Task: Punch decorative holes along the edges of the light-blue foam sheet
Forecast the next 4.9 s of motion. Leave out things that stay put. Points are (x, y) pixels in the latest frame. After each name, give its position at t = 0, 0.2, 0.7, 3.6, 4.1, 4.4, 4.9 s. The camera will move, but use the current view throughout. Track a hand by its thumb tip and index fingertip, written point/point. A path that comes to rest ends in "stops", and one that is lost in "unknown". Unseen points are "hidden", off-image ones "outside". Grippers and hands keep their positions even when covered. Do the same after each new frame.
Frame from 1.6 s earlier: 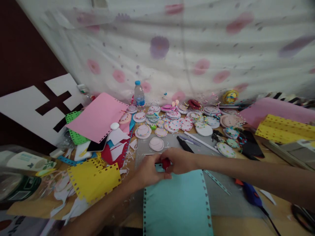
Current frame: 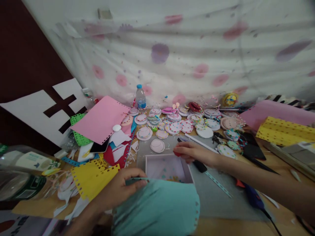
light-blue foam sheet: (158, 208) (150, 196) (152, 184) (167, 183) stops
small red craft punch: (177, 153) (188, 152) (189, 155) hidden hidden hidden hidden
left hand: (146, 179)/(148, 182) (141, 157)/(144, 161) (144, 150)/(145, 146) unknown
right hand: (173, 150)/(178, 155) (183, 147)/(189, 154) (191, 161)/(189, 157) unknown

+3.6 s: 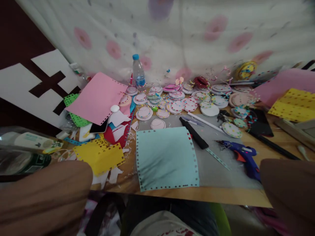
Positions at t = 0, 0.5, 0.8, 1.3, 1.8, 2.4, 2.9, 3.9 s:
light-blue foam sheet: (166, 157) (166, 157) (166, 157) (166, 161) (166, 168) (167, 179) (168, 175) (170, 175)
small red craft punch: hidden hidden hidden hidden (208, 136) (202, 140) (176, 146) (167, 136)

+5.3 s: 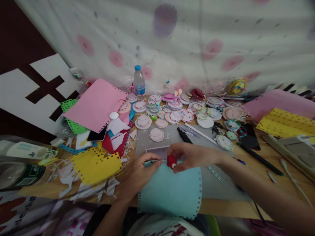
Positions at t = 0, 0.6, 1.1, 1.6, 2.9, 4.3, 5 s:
light-blue foam sheet: (170, 190) (168, 188) (166, 191) (166, 191) (170, 199) (165, 194) (165, 206)
small red craft punch: (172, 161) (169, 159) (166, 159) (165, 159) (168, 153) (173, 159) hidden
left hand: (158, 161)/(159, 159) (157, 160)/(159, 159) (171, 176)/(166, 148) (173, 171)/(170, 151) (165, 180)/(167, 181) (157, 170)/(157, 172) (158, 187)/(152, 147)
right hand: (174, 172)/(169, 164) (171, 173)/(169, 166) (166, 165)/(168, 165) (159, 153)/(172, 161) (163, 149)/(165, 154) (174, 163)/(175, 165) unknown

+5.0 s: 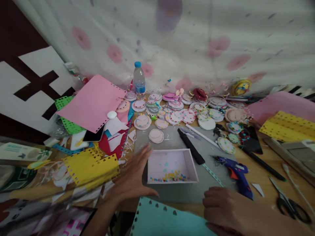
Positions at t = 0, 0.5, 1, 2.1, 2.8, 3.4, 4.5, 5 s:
light-blue foam sheet: (165, 216) (166, 229) (174, 195) (172, 193) (168, 192) (170, 199) (166, 199) (164, 198)
small red craft punch: hidden hidden (211, 181) (185, 151) (182, 155) (173, 155) (171, 163) (172, 167)
shallow white box with confetti: (171, 167) (173, 171) (170, 166) (171, 154) stops
left hand: (158, 192)/(152, 150) (150, 188)/(150, 166) (149, 178)/(153, 157) (159, 167)/(158, 170) (161, 168)/(158, 171) (165, 170)/(166, 174) (164, 167)/(165, 173) (162, 168)/(164, 171)

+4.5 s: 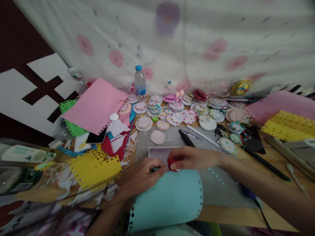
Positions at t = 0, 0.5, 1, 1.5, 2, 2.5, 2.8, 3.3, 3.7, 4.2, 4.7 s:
light-blue foam sheet: (168, 199) (166, 198) (172, 196) (172, 195) (173, 195) (173, 194) (173, 194) (176, 200) (175, 201) (175, 201) (174, 196)
small red craft punch: (173, 163) (174, 167) (169, 167) (167, 164) (169, 166) (169, 163) (169, 162) (169, 166) (168, 165) (166, 160) (166, 162)
left hand: (166, 167)/(167, 173) (164, 168)/(166, 172) (161, 169)/(164, 164) (172, 171)/(171, 169) (175, 169)/(172, 169) (177, 173)/(170, 170) (176, 173)/(170, 170) (176, 177)/(170, 173) (172, 176)/(167, 171) (171, 174)/(168, 169) (171, 171)/(169, 167)
right hand: (171, 169)/(172, 170) (175, 182)/(171, 171) (181, 169)/(180, 173) (177, 166)/(179, 171) (176, 164)/(178, 169) (176, 163)/(178, 169) (176, 163)/(177, 168) (174, 166)/(171, 158) (169, 181)/(161, 167) (167, 177)/(161, 163) (178, 170)/(179, 171)

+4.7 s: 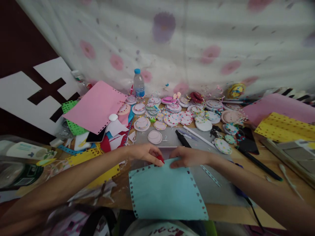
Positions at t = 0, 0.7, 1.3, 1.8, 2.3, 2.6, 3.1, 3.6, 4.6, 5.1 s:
light-blue foam sheet: (167, 191) (160, 192) (165, 194) (165, 193) (163, 203) (165, 213) (164, 211) (158, 204) (158, 199) (159, 200)
small red craft punch: (160, 159) (160, 163) (162, 159) (164, 158) (160, 164) (161, 163) (163, 165) (164, 169) (162, 162) (168, 153)
left hand: (164, 167)/(164, 164) (168, 160)/(163, 162) (164, 165)/(165, 156) (162, 165)/(157, 169) (156, 169)/(156, 174) (158, 170)/(158, 169) (160, 173)/(161, 170) (159, 172)/(160, 173) (159, 169)/(158, 171) (161, 170)/(163, 169)
right hand: (172, 167)/(174, 169) (167, 170)/(164, 165) (165, 164)/(162, 158) (166, 163)/(165, 156) (162, 169)/(156, 159) (161, 165)/(157, 161) (163, 171)/(160, 164) (165, 176)/(160, 168) (163, 159)/(157, 160) (172, 149)/(167, 150)

